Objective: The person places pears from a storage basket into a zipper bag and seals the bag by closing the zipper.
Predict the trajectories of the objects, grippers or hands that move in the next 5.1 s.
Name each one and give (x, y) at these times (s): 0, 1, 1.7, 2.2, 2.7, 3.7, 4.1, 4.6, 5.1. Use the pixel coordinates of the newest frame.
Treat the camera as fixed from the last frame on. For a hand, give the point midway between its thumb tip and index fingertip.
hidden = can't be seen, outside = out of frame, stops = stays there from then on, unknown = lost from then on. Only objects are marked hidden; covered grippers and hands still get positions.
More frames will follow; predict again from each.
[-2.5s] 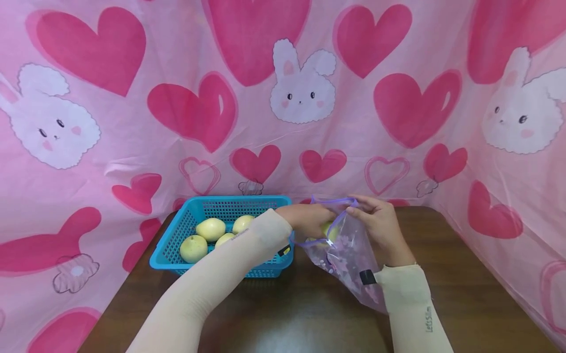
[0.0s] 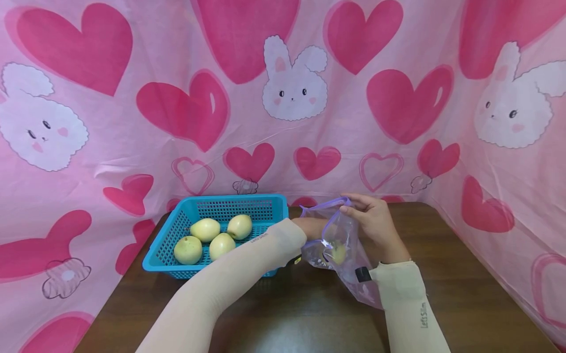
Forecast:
yellow pear: (337, 253) hidden (346, 262) stops

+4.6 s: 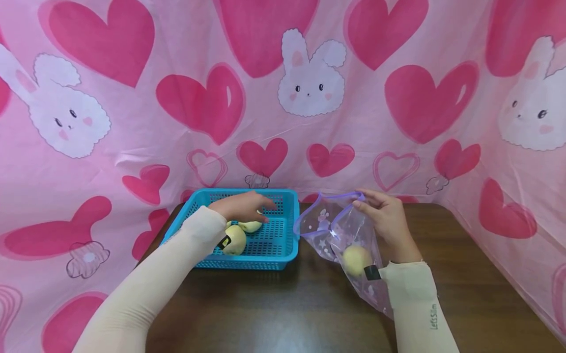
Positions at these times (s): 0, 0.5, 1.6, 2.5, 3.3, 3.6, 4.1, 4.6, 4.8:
left hand: (273, 220) (264, 224) (246, 226) (240, 231) (239, 239) (238, 238) (234, 243) stops

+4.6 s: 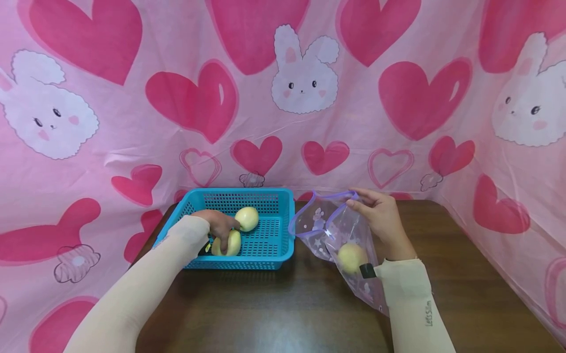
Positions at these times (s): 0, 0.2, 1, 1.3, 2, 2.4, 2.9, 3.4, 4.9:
yellow pear: (226, 242) (227, 242) (227, 242) (226, 242) (226, 240) (226, 239) (224, 237) (228, 235) (230, 227)
left hand: (232, 243) (233, 244) (232, 247) (232, 245) (231, 241) (231, 239) (230, 237) (232, 236) (235, 227)

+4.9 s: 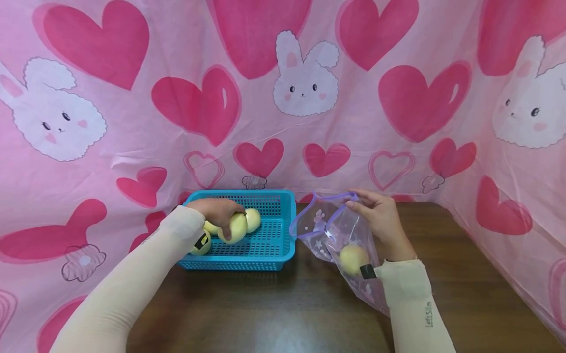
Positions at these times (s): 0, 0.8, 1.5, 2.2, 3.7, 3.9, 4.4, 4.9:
yellow pear: (233, 227) (245, 222) (253, 220) (264, 214) (294, 208) (296, 209) (305, 210) (316, 218)
left hand: (237, 228) (246, 224) (255, 225) (267, 219) (296, 212) (299, 214) (308, 215) (321, 224)

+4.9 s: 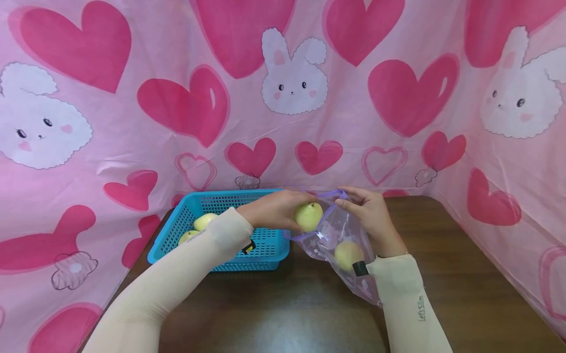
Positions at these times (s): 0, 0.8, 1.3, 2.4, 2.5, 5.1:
yellow pear: (308, 216) (320, 224) (327, 227) (332, 234) (332, 234) (351, 236)
left hand: (313, 222) (324, 228) (333, 231) (338, 232) (338, 232) (331, 233)

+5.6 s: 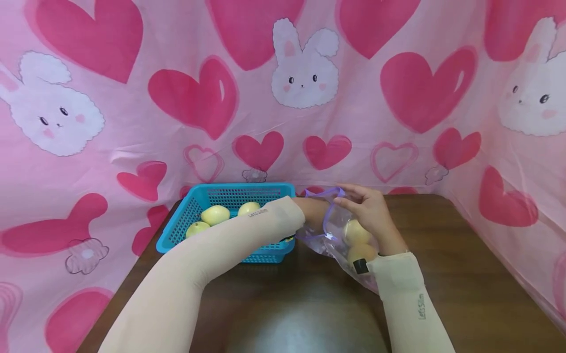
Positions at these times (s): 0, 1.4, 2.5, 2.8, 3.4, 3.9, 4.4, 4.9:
left hand: (334, 232) (308, 223) (266, 212) (262, 208) (259, 205) (260, 203) (259, 208) (255, 208)

